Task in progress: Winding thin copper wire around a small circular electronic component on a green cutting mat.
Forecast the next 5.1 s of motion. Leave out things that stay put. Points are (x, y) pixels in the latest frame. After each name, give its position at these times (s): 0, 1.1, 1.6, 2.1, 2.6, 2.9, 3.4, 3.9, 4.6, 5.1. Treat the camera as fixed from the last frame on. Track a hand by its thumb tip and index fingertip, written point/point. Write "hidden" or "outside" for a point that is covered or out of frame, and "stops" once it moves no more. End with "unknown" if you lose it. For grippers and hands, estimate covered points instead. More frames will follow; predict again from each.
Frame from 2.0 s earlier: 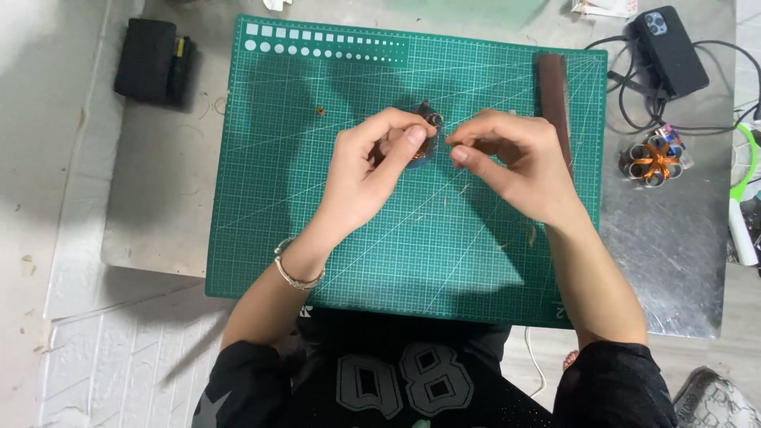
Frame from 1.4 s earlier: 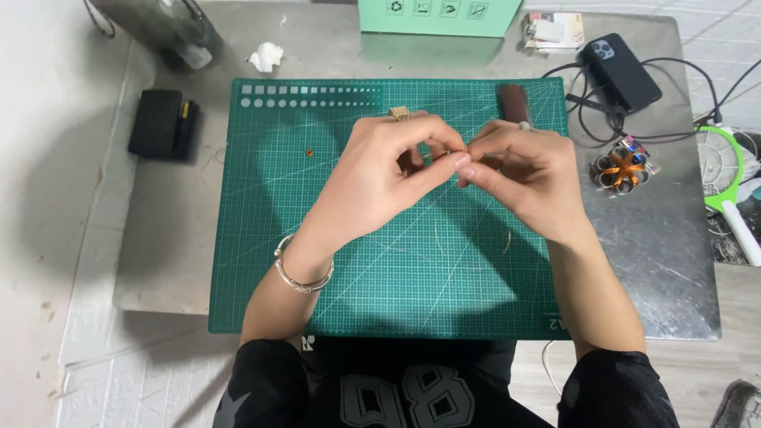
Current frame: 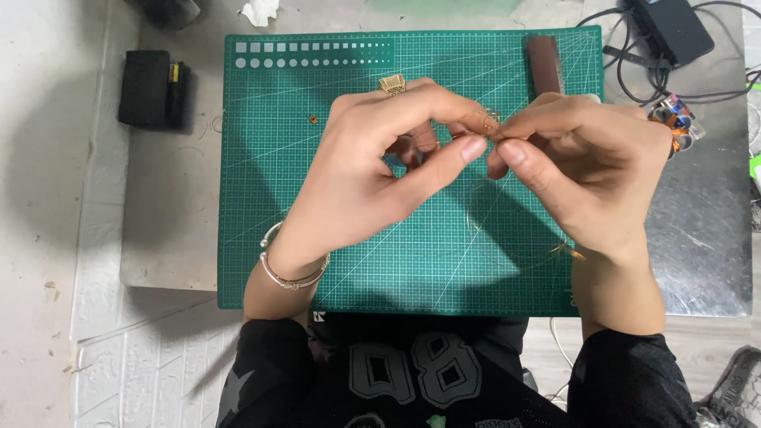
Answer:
thin copper wire: (473, 214) (479, 205) (477, 205) (486, 213) (504, 220) (501, 221) (495, 217) (498, 225) (505, 238) (495, 226)
small copper-wound ring component: (491, 126) (492, 150) (495, 139) (497, 159) (508, 175) (505, 178) (506, 184) (507, 190) (499, 195) (494, 198)
left hand: (480, 142)/(490, 136) (485, 162)/(474, 168) (473, 169)/(459, 174) (478, 184)/(464, 190) (484, 175)/(484, 175) (492, 187)/(488, 182) (488, 184)/(475, 192) (495, 199)/(480, 196) (491, 154)/(512, 174) (501, 158)/(478, 150)
right hand: (503, 146)/(501, 143) (491, 153)/(499, 145) (494, 159)/(500, 139) (502, 162)/(500, 158) (509, 169)/(509, 168) (511, 171)/(510, 174) (512, 174)/(510, 179) (513, 183)/(512, 192) (508, 205)/(508, 202) (494, 186)/(496, 191)

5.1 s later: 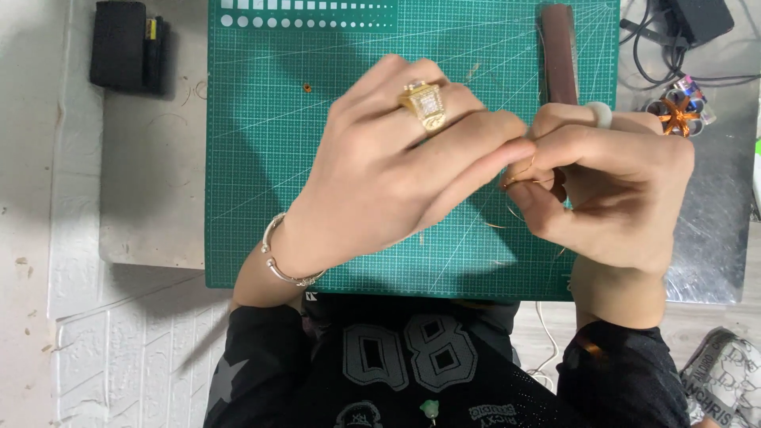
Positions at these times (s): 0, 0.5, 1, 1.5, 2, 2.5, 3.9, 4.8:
thin copper wire: (511, 214) (562, 244) (686, 185) (536, 222) (505, 190) (534, 141) (503, 180) (515, 183)
small copper-wound ring component: (508, 182) (514, 174) (522, 165) (526, 88) (528, 69) (517, 133) (529, 89) (527, 118)
left hand: (528, 138)/(501, 128) (521, 176)/(560, 150) (546, 204)/(564, 203) outside/(575, 416) (510, 391)/(490, 366) (516, 157)/(526, 112) (517, 98)/(521, 89) (513, 123)/(522, 122)
right hand: (509, 170)/(512, 175) (524, 153)/(527, 164) (524, 174)/(535, 176) (531, 76)/(532, 99) (532, 56)/(530, 76) (513, 142)/(521, 134) (525, 139)/(536, 126) (554, 139)/(548, 133)

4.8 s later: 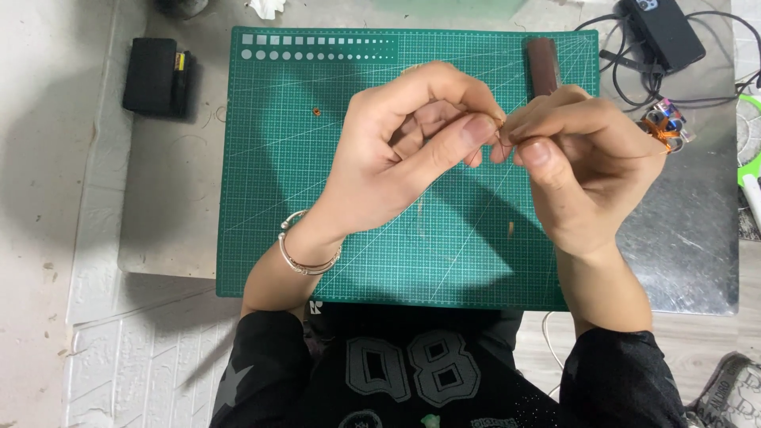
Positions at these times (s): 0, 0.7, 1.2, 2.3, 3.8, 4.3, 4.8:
thin copper wire: (493, 178) (498, 172) (493, 193) (516, 152) (496, 210) (492, 216) (491, 210)
small copper-wound ring component: (501, 124) (509, 127) (511, 129) (517, 130) (494, 125) hidden hidden
left hand: (486, 125)/(494, 125) (485, 118)/(499, 112) (504, 138)/(508, 125) (501, 138)/(518, 122) (489, 125)/(499, 114) (485, 114)/(495, 107) (500, 128)/(508, 111)
right hand: (526, 142)/(523, 139) (526, 131)/(515, 125) (514, 138)/(521, 127) (524, 129)/(523, 131) (500, 130)/(501, 123) (508, 136)/(523, 129) (505, 136)/(523, 123)

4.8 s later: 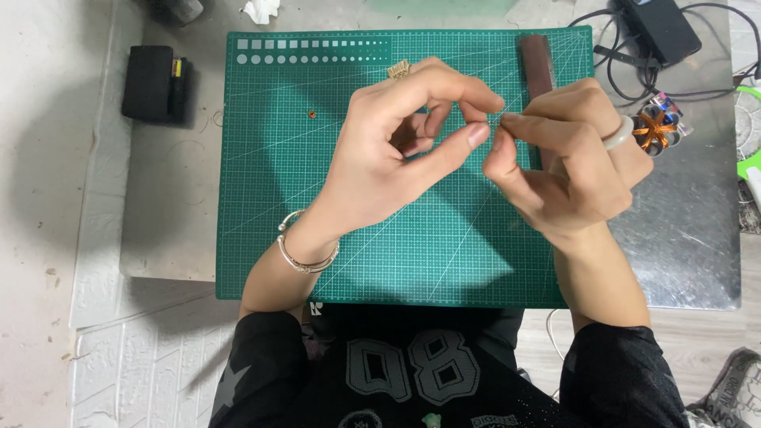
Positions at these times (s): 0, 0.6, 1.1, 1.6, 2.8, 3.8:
thin copper wire: (479, 208) (477, 212) (474, 179) (476, 118) (289, 72) (482, 146)
left hand: (486, 126)/(492, 108) (480, 130)/(486, 105) (469, 153)/(490, 131) (447, 121)/(474, 99) (469, 149)/(482, 136) (466, 150)/(466, 125)
right hand: (491, 133)/(510, 121) (486, 127)/(497, 128) (502, 125)/(504, 134) (551, 82)/(550, 93) (487, 149)/(464, 148) (486, 144)/(492, 132)

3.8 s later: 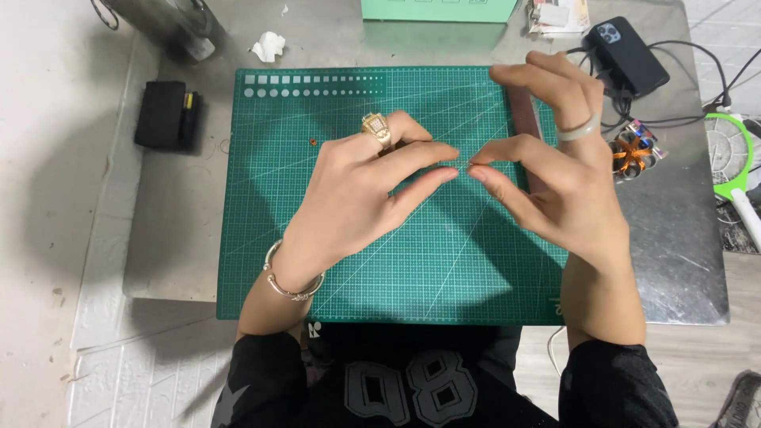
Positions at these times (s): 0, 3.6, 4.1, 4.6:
thin copper wire: (466, 169) (503, 125) (548, 120) (585, 125)
left hand: (452, 172)/(452, 151) (399, 169)/(414, 157) (383, 197)/(407, 175) (364, 215)/(400, 192)

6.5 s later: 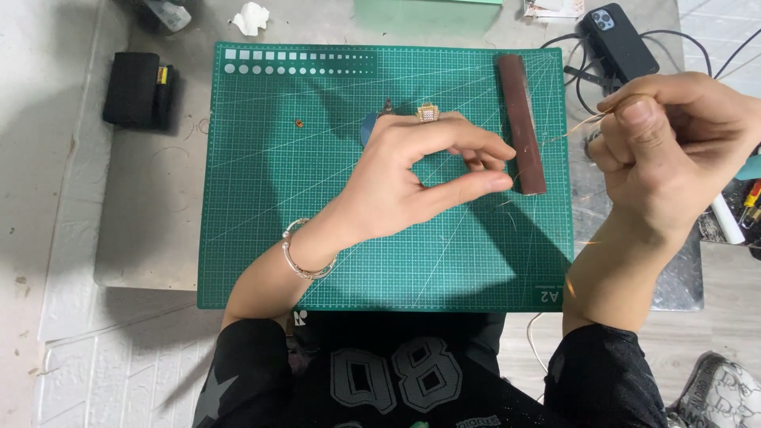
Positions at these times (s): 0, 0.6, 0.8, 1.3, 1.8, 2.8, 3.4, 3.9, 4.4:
thin copper wire: (568, 133) (548, 128) (550, 130) (541, 134) (527, 152) (516, 169) (519, 153) (517, 167) (518, 173)
left hand: (506, 182)/(510, 157) (493, 146)/(492, 137) (488, 144)/(500, 121) (490, 154)/(498, 149) (481, 163)/(482, 167) (478, 155)/(484, 159) (462, 149)/(462, 155) (456, 151)/(453, 180) (478, 169)/(447, 188)
right hand: (634, 100)/(611, 107) (616, 105)/(601, 111) (616, 103)/(602, 111) (610, 103)/(599, 111) (607, 120)/(594, 118) (587, 158)/(587, 147) (593, 141)/(588, 131) stops

